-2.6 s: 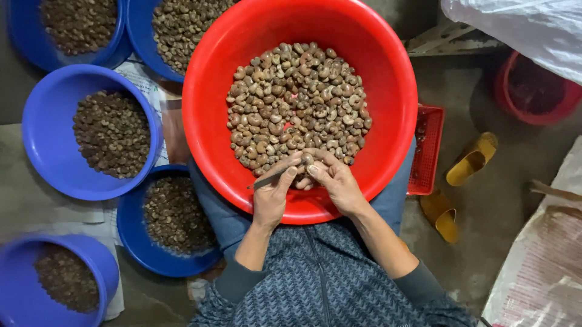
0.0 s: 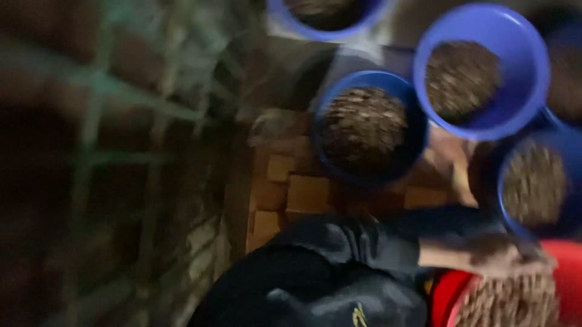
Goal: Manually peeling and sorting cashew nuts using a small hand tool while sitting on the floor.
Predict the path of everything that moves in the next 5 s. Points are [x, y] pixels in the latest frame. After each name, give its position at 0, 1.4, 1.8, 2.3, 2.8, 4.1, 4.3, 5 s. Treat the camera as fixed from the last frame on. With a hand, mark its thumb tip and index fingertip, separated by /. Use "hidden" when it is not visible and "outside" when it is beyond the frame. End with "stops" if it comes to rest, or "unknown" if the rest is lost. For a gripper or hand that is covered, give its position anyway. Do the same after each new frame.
small metal peeling knife: hidden [571, 259] [576, 267] [575, 262] [578, 274] [558, 241] [554, 238] [550, 230]
brown cashew nut: hidden [562, 290] outside [578, 295] [578, 299] outside outside hidden
left hand: [502, 212]/[514, 203] [576, 288]/[577, 285] [581, 296]/outside [578, 292]/[581, 291] outside [570, 266]/[571, 267] [563, 266]/[561, 266] [562, 256]/[558, 258]
right hand: [578, 288]/outside [550, 285]/[575, 290] [566, 295]/outside [553, 286]/outside [556, 293]/[570, 280] outside outside outside

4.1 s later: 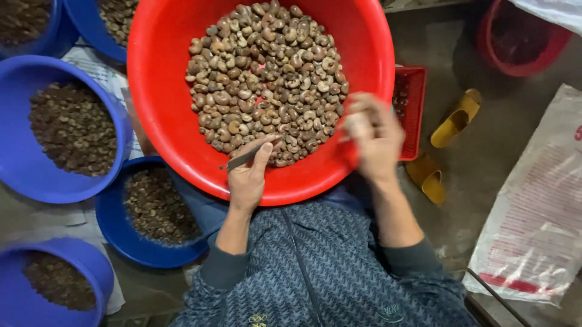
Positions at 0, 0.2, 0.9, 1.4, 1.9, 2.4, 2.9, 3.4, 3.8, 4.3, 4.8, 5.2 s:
brown cashew nut: [356, 111] [426, 90] hidden hidden hidden hidden hidden hidden hidden hidden hidden hidden
right hand: [343, 119]/[346, 98] [427, 93]/[433, 80] [337, 66]/[336, 51] [332, 84]/[333, 79] [286, 145]/[285, 124] [278, 154]/[284, 136] [281, 148]/[288, 132] [282, 150]/[288, 135] [279, 150]/[283, 130] stops

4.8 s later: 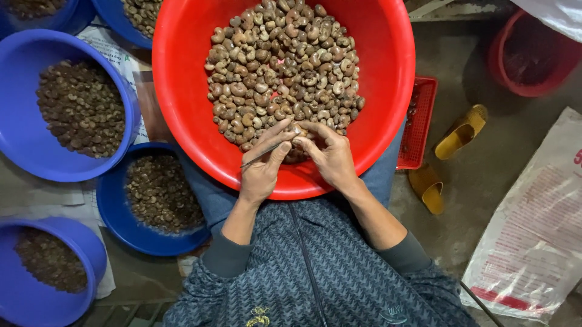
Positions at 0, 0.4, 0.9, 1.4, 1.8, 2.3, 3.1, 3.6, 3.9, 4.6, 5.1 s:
small metal peeling knife: [262, 154] [257, 153] [263, 157] [260, 155] [261, 154] [251, 151] [255, 145] [254, 146] [252, 149] [257, 152] [256, 151]
brown cashew nut: [296, 132] [297, 132] [300, 136] [301, 133] [302, 133] [380, 113] hidden hidden hidden hidden hidden
brown cashew nut: hidden hidden hidden hidden hidden hidden hidden hidden [307, 128] [296, 132] [296, 132]
left hand: [288, 143]/[293, 133] [284, 142]/[290, 131] [293, 145]/[297, 135] [289, 144]/[294, 132] [289, 146]/[295, 136] [277, 138]/[282, 130] [280, 135]/[285, 129] [280, 135]/[286, 129] [274, 135]/[281, 126] [285, 141]/[289, 135] [287, 140]/[292, 134]
right hand: [293, 140]/[296, 124] [294, 142]/[297, 126] [296, 143]/[295, 123] [303, 143]/[302, 124] [304, 142]/[304, 122] [353, 118]/[364, 98] [370, 84]/[368, 69] [351, 100]/[348, 90] [306, 135]/[307, 110] [293, 142]/[298, 116] [293, 141]/[298, 115]

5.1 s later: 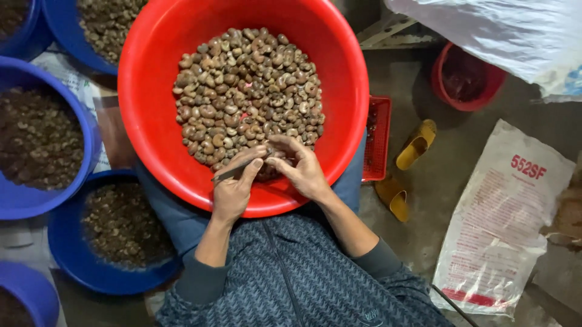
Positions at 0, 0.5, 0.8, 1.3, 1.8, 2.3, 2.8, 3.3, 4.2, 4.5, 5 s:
right hand: [268, 160]/[272, 136] [265, 161]/[266, 142] [267, 159]/[269, 139] [266, 163]/[266, 145] stops

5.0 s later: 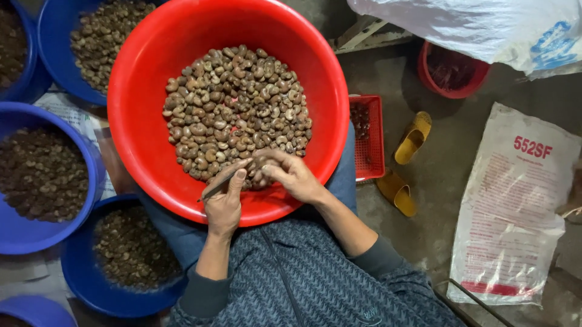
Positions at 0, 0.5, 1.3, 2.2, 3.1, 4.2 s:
brown cashew nut: [259, 163] [384, 108] hidden hidden hidden hidden
right hand: [266, 168]/[255, 154] [382, 112]/[386, 98] [296, 112]/[297, 98] [259, 178]/[257, 163] [262, 179]/[260, 157] [267, 173]/[269, 154]

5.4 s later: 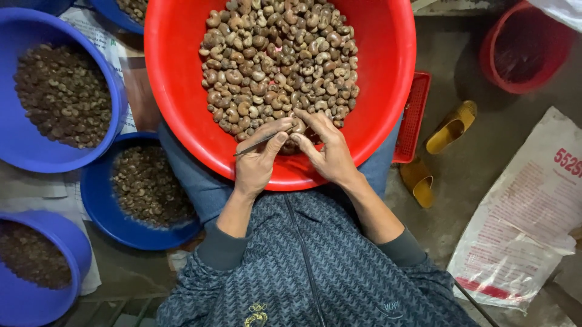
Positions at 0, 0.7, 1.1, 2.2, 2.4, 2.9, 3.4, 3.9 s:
brown cashew nut: [296, 127] [297, 124] [298, 121] [298, 127] [296, 126] [298, 123] [299, 127] [438, 83]
left hand: [288, 133]/[292, 125] [284, 129]/[290, 122] [289, 134]/[294, 125] [286, 135]/[290, 125] [287, 135]/[290, 126] [286, 137]/[289, 128] [278, 135]/[284, 126] [278, 126]/[283, 120]
right hand: [294, 136]/[295, 111] [295, 137]/[295, 109] [297, 132]/[293, 109] [300, 135]/[291, 112] [297, 138]/[291, 113] [298, 136]/[292, 111] [301, 136]/[293, 116] [433, 88]/[441, 74]

